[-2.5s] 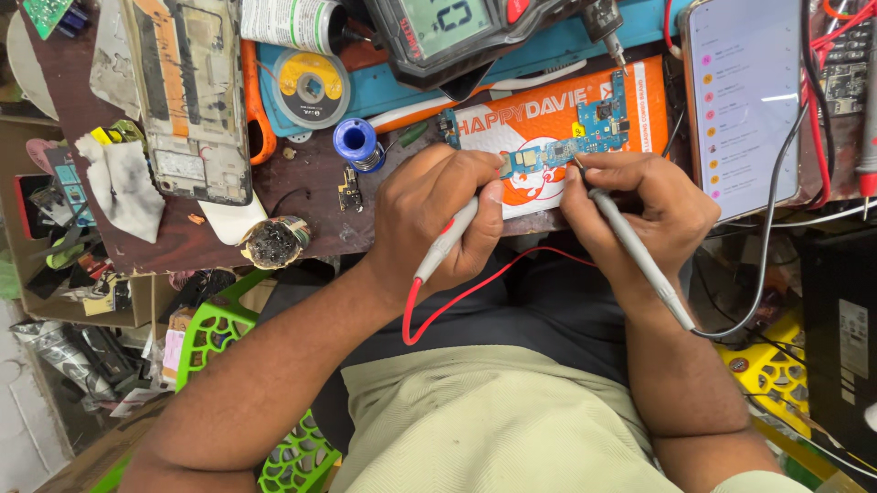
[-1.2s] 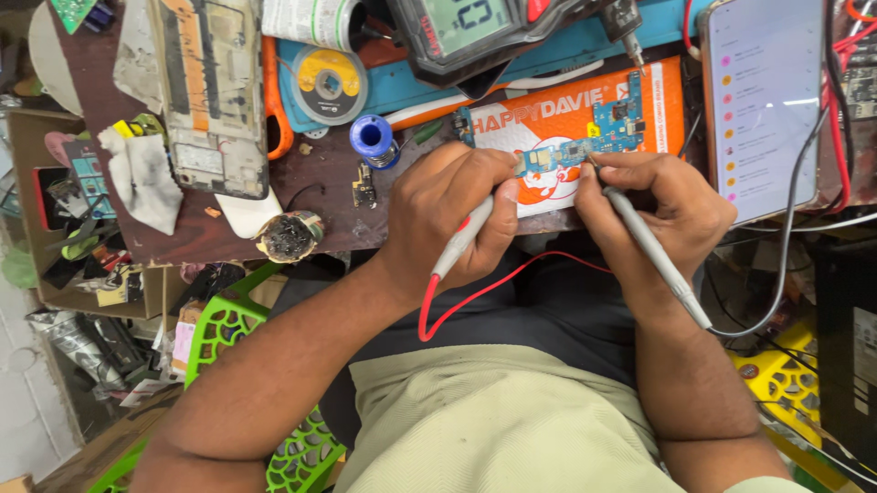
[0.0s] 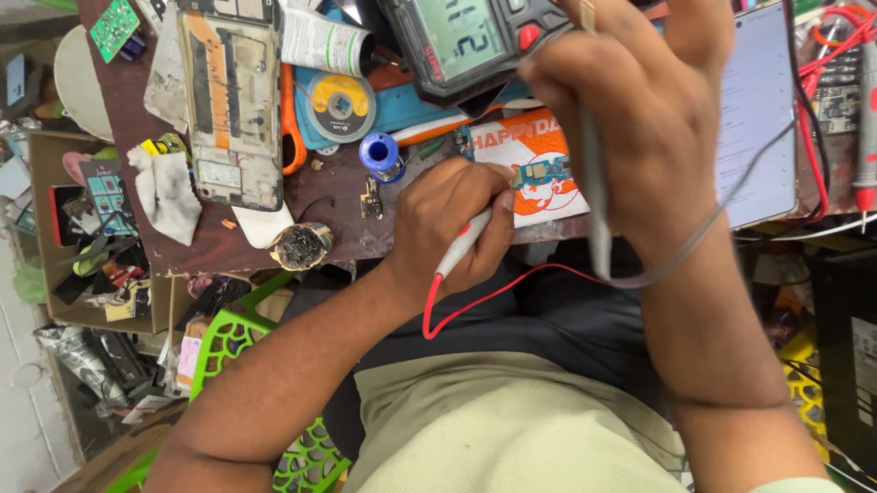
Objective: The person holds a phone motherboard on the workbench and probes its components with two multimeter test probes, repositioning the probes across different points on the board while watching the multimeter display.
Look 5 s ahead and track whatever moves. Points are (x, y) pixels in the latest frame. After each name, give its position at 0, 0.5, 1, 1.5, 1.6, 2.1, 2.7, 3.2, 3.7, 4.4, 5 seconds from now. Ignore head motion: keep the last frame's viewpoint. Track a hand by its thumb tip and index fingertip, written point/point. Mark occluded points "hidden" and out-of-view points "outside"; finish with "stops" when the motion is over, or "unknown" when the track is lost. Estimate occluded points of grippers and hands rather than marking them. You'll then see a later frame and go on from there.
grey test probe with black lead: (595, 178) (558, 117) (761, 267) (651, 263) (648, 264) (645, 260) (646, 257) (647, 259) (646, 258) (652, 266) (649, 265)
right hand: (552, 80)/(554, 74) (526, 15)/(532, 12) (681, 164)/(690, 159) (596, 187)/(620, 193) (591, 187)/(614, 196) (583, 185)/(609, 194) (584, 186)/(610, 196) (588, 184)/(611, 194) (587, 186)/(608, 194) (583, 192)/(609, 202) (580, 196)/(604, 199)

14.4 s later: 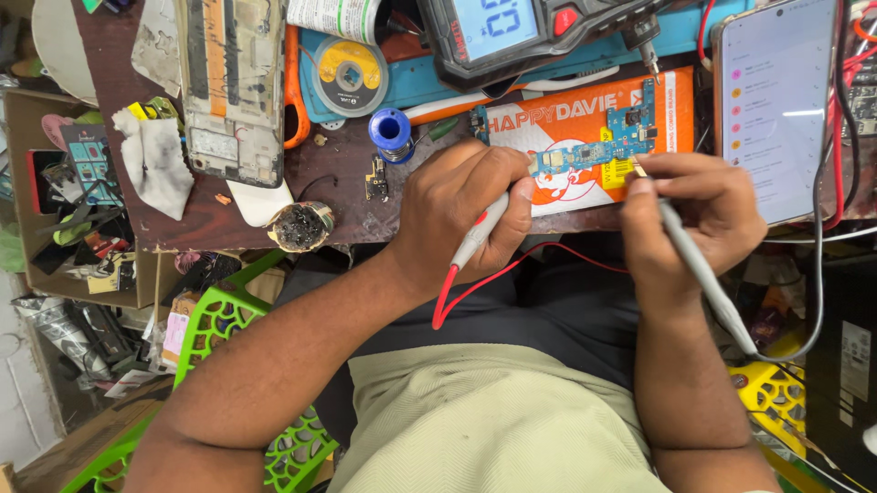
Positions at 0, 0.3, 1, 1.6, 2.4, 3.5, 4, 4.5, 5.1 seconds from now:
right hand: (643, 179)/(666, 185) (646, 186)/(671, 195) (627, 192)/(647, 206) (618, 182)/(637, 196) (622, 189)/(640, 206) (650, 181)/(667, 190) (664, 178)/(692, 191) (649, 167)/(688, 178) (641, 167)/(674, 199)

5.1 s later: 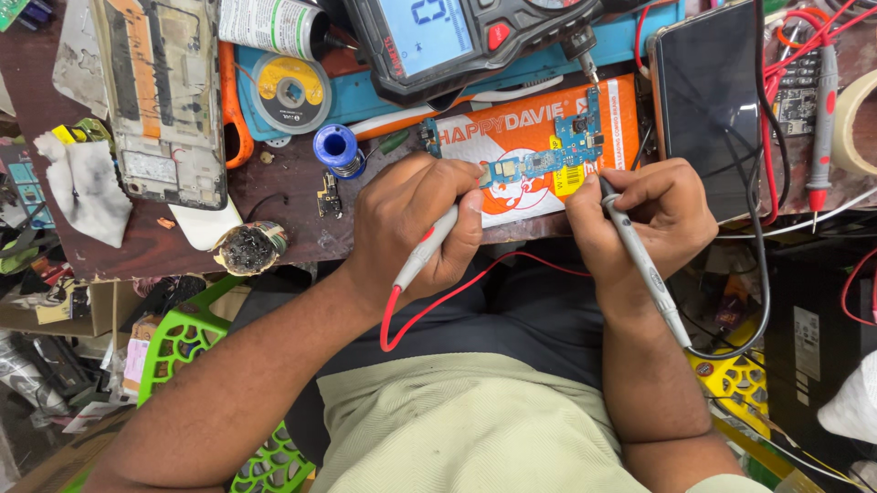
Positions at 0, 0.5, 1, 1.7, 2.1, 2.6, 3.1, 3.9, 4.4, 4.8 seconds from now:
grey test probe with black lead: (644, 266) (628, 259) (636, 261) (632, 256) (640, 255) (643, 255) (643, 255) (634, 252) stops
right hand: (593, 174)/(625, 205) (566, 177)/(601, 201) (578, 173)/(611, 202) (576, 173)/(606, 199) (578, 172)/(609, 198) (579, 170)/(610, 195) (579, 170)/(610, 196) (568, 171)/(600, 197) stops

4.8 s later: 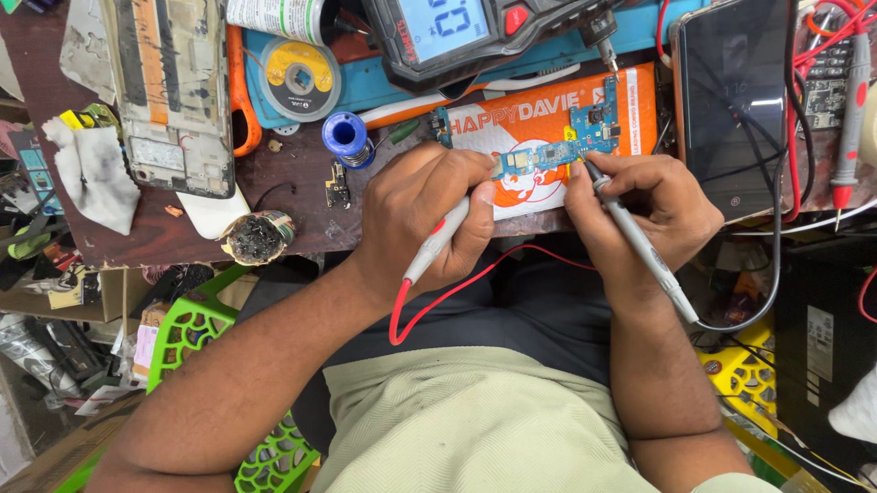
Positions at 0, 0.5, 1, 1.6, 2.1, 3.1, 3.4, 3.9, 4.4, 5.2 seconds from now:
grey test probe with black lead: (643, 246) (642, 247) (641, 247) (642, 247) (643, 257) (714, 162) (713, 162) (710, 163) (697, 171) (703, 170)
right hand: (576, 163)/(610, 190) (575, 162)/(609, 189) (577, 162)/(609, 189) (579, 161)/(611, 190) (579, 179)/(618, 180) (633, 148)/(623, 149) (627, 148)/(620, 149) (623, 145)/(617, 149) (613, 151)/(609, 154) (617, 150)/(611, 150)

